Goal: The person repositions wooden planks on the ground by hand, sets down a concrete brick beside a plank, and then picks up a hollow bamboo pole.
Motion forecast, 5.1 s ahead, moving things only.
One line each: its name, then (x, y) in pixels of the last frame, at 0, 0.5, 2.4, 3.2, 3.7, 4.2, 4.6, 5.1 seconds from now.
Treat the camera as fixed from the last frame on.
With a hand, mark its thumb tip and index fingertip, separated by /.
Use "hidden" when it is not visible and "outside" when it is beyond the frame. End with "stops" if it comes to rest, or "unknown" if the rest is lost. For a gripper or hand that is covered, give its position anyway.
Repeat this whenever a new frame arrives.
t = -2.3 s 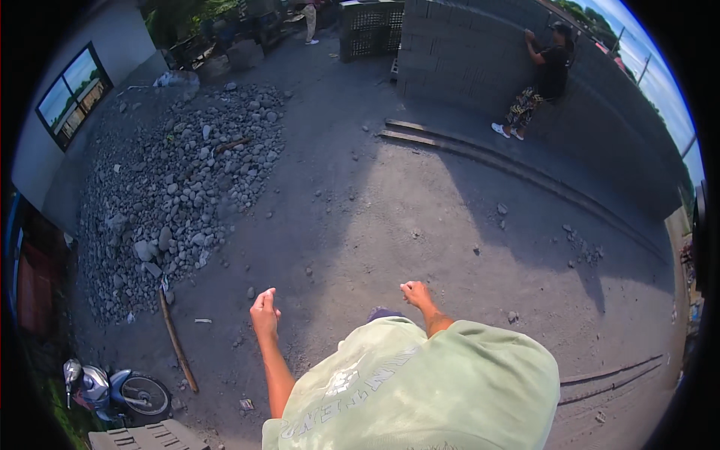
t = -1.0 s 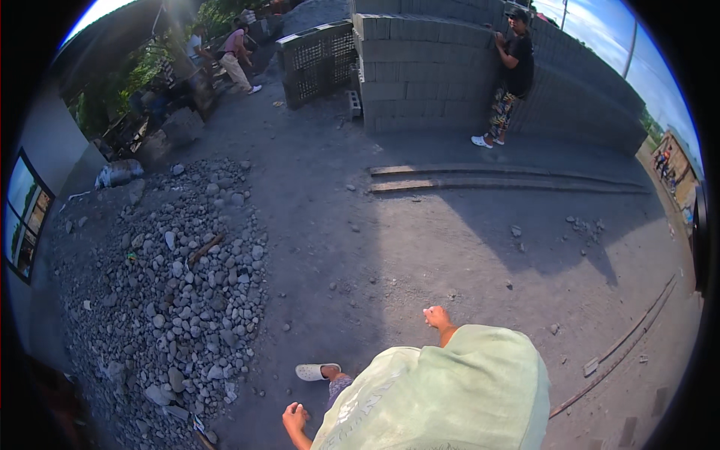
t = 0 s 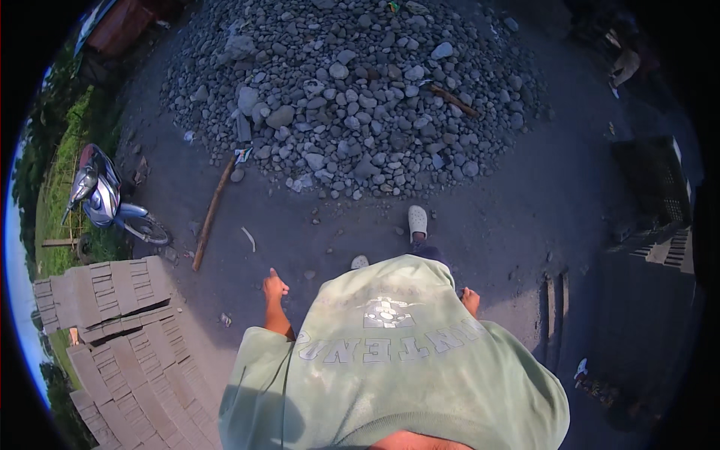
hollow brown bamboo pole: (210, 214) (210, 214) (210, 214) (210, 214) (229, 229) (161, 206) (156, 228) (153, 288)
left hand: (277, 267)/(286, 284) (304, 278)/(313, 283) (252, 305)/(254, 305) (177, 226)/(184, 226) (213, 215)/(216, 215) (212, 237)/(215, 237) (133, 239)/(128, 262) (134, 284)/(132, 307)
right hand: (465, 283)/(462, 287) (480, 113)/(476, 128) (163, 126)/(173, 127) (221, 172)/(233, 176) (236, 188)/(243, 189) (165, 202)/(164, 195) (160, 238)/(155, 237) (165, 287)/(160, 294)

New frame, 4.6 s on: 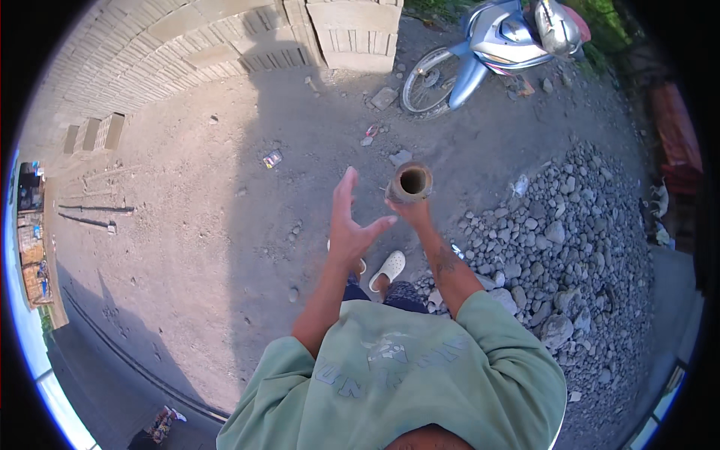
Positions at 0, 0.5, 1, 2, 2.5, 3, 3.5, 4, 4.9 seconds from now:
hollow brown bamboo pole: (409, 187) (287, 224) (183, 278) (190, 297) (191, 300) (188, 298) (183, 284) (188, 299) (132, 379)
left hand: (389, 217)/(352, 173) (275, 263)/(235, 234) (167, 285)/(139, 301) (183, 291)/(171, 306) (188, 296)/(177, 312) (187, 297)/(175, 308) (183, 286)/(170, 302) (177, 340)/(168, 360) (194, 415)/(196, 417)
right hand: (388, 198)/(396, 184) (286, 248)/(278, 227) (217, 283)/(197, 270) (173, 268)/(168, 264) (181, 297)/(180, 292) (213, 247)/(216, 240) (205, 271)/(185, 275) (186, 309)/(179, 308) (127, 387)/(121, 382)

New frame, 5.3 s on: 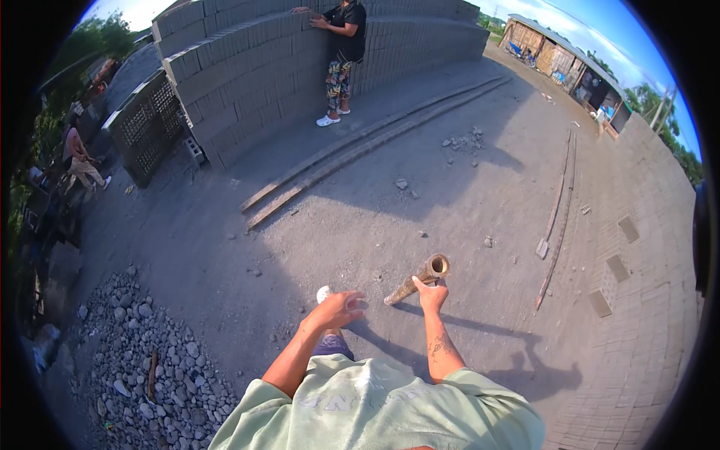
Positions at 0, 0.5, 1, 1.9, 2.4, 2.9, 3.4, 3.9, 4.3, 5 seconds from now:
hollow brown bamboo pole: (416, 282) (412, 257) (421, 221) (438, 104) (425, 104) (449, 102) (473, 126) (465, 117) (476, 119) (445, 99)
left hand: (363, 313)/(363, 294) (377, 207)/(381, 196) (367, 162)/(369, 158) (415, 91)/(419, 85) (428, 103)/(430, 93) (453, 97)/(447, 89) (485, 126)/(483, 122) (477, 119)/(472, 114) (487, 127)/(482, 118) (442, 95)/(432, 91)
right hand: (415, 278)/(429, 272) (413, 249)/(430, 244) (414, 220)/(427, 220) (442, 102)/(450, 103) (420, 112)/(429, 108) (482, 196)/(487, 200) (496, 197)/(494, 202) (532, 191)/(534, 194) (518, 142)/(518, 143) (496, 135)/(495, 143)

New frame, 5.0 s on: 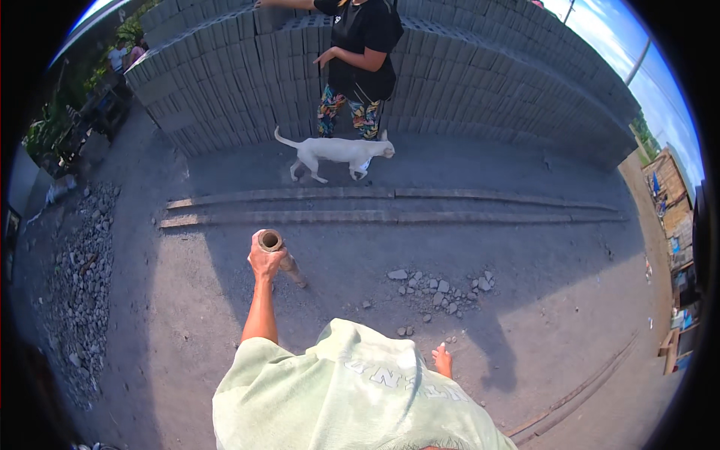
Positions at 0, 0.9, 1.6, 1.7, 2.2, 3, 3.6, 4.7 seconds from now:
hollow brown bamboo pole: (283, 259) (361, 254) (336, 266) (336, 266) (336, 266) hidden hidden hidden
left hand: (284, 248)/(266, 231) (381, 280)/(381, 246) (400, 335)/(386, 337) (436, 339)/(422, 338) (512, 311)/(500, 308) (591, 289)/(584, 286) (619, 277)/(615, 275) (641, 268)/(640, 268)
right hand: (443, 343)/(435, 347) (344, 306)/(342, 282) (436, 415)/(429, 418) (453, 420)/(445, 425) (514, 390)/(513, 395) (603, 336)/(601, 337) (619, 326)/(617, 328) (640, 314)/(638, 318)

